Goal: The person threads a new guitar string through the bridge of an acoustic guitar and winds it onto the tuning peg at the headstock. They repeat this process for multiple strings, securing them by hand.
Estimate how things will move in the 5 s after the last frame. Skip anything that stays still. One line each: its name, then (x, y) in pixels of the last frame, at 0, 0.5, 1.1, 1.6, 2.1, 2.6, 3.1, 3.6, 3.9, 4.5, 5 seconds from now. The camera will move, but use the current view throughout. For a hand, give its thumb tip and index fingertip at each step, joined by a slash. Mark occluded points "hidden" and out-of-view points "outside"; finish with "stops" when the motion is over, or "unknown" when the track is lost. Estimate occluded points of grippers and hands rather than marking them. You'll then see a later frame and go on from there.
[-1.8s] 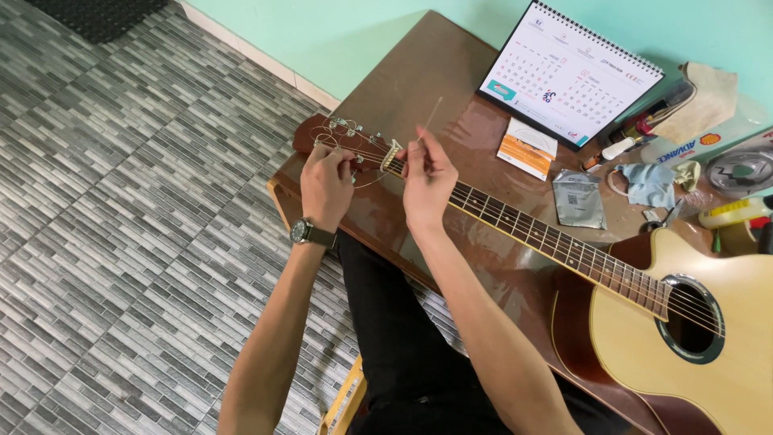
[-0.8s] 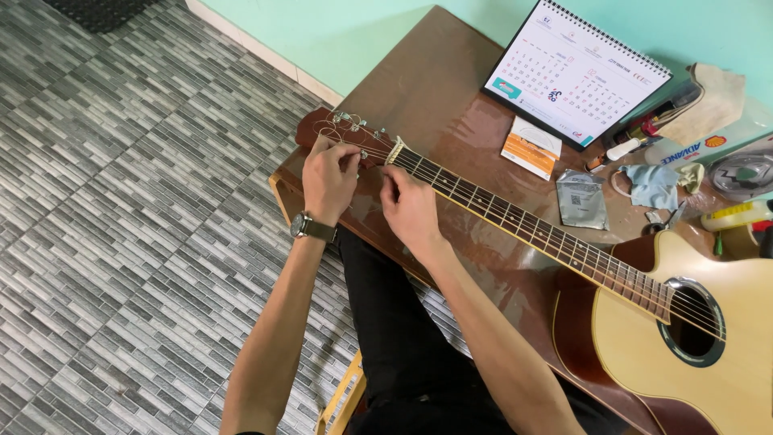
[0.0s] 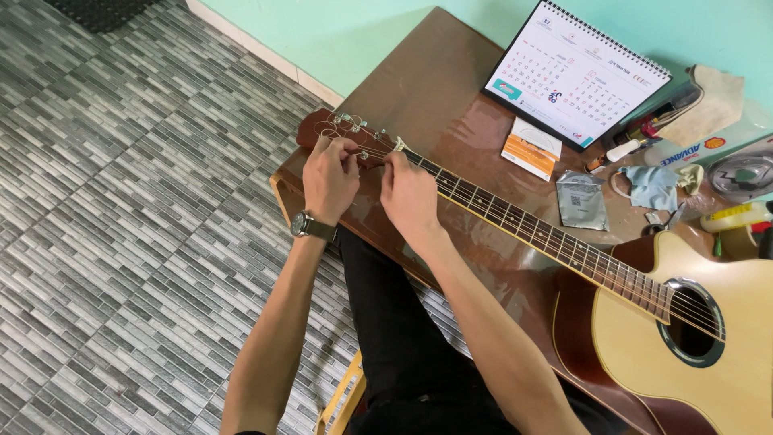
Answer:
metal guitar string: (373, 166) (371, 166) (370, 166) (369, 167) (363, 165) (357, 190) (356, 194) (366, 163) (364, 163) (353, 185) (353, 183)
left hand: (353, 159)/(354, 150) (352, 159)/(355, 153) (352, 159)/(357, 154) (352, 158)/(356, 153) (351, 157)/(356, 148) (352, 146)/(352, 150) (354, 151)/(356, 148) (355, 152)/(352, 149) (348, 151)/(348, 149) (354, 144)/(343, 129) (343, 145)/(347, 143)
right hand: (388, 169)/(387, 165) (386, 173)/(387, 170) (382, 170)/(384, 171) (384, 167)/(386, 167) (380, 167)/(377, 166) (377, 162)/(374, 160) (374, 163)/(377, 156) (377, 172)/(383, 159) (376, 167)/(379, 164) (371, 172)/(373, 164) (352, 181)/(366, 171)

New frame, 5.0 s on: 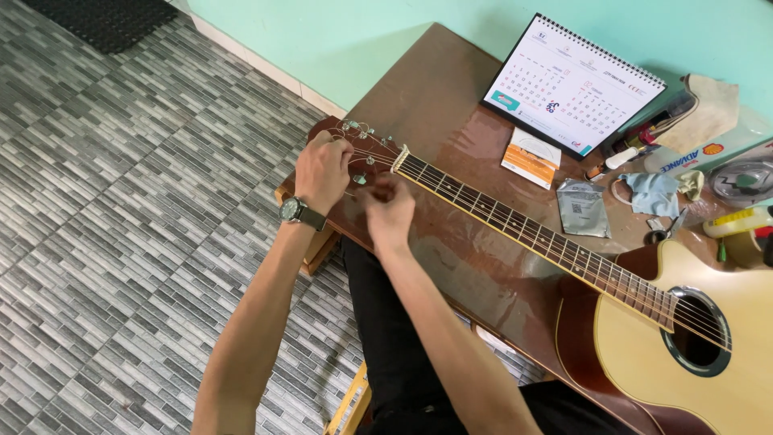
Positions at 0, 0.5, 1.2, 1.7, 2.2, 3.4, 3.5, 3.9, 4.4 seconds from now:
metal guitar string: (358, 193) (358, 178) (351, 183) (349, 186) (359, 170) (365, 171) (364, 171) (369, 174) (371, 173)
left hand: (348, 156)/(352, 155) (326, 160)/(329, 159) (306, 179)/(308, 178) (304, 177)/(307, 168) (305, 167)/(316, 165) (362, 154)/(359, 155) stops
right hand: (357, 191)/(370, 181) (372, 186)/(384, 179) (353, 180)/(369, 177) (355, 194)/(368, 185) (371, 174)/(374, 163) (363, 180)/(374, 178) (369, 180)/(378, 178) (377, 177)/(377, 170) (377, 179)/(378, 170)

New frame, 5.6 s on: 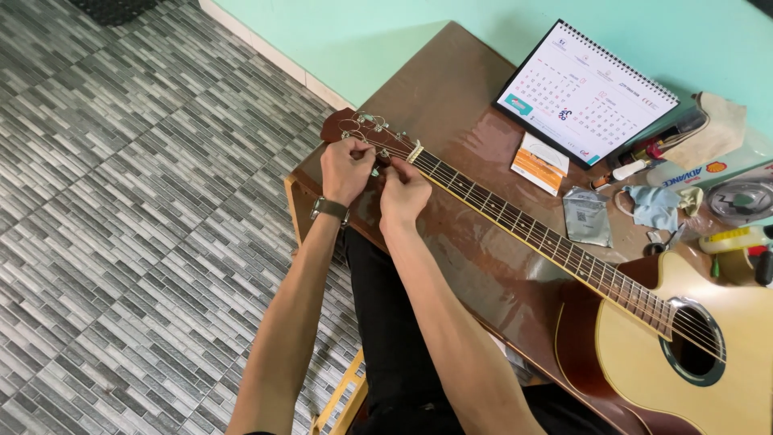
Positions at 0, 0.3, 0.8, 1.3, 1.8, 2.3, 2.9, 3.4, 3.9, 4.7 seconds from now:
left hand: (373, 150)/(374, 147) (373, 150)/(374, 146) (375, 150)/(375, 147) (373, 149)/(374, 147) (374, 148)/(374, 145) (375, 149)/(374, 149) (378, 144)/(380, 140) stops
right hand: (386, 167)/(389, 158) (390, 165)/(391, 160) (397, 159)/(393, 159) (393, 166)/(395, 164) (398, 162)/(398, 156) (396, 161)/(396, 161) (399, 154)/(401, 157) (405, 148)/(405, 148) (401, 153)/(404, 153) (389, 159)/(400, 155)

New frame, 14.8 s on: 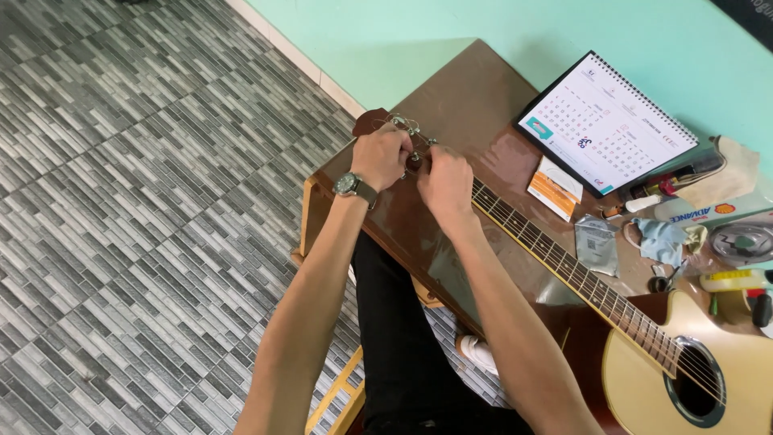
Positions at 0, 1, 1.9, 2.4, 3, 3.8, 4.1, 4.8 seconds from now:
acoustic guitar: (633, 323) (633, 323) (645, 326) (642, 326) (644, 330) (652, 330) (659, 332) (669, 335)
metal guitar string: (414, 161) (414, 160) (424, 164) (421, 165) (424, 166) (432, 174) stops
left hand: (404, 152)/(409, 152) (410, 150)/(413, 144) (415, 154)/(418, 150) (414, 154)/(418, 150) (419, 155)/(423, 150) (424, 159)/(427, 156) (426, 155)/(427, 155) (433, 156)/(437, 144)
right hand: (426, 163)/(431, 165) (429, 169)/(427, 162) (430, 173)/(432, 174) (429, 168)/(431, 173) (435, 168)/(439, 170) (453, 166)/(457, 175) (453, 177)/(469, 152) (455, 183)/(467, 159)

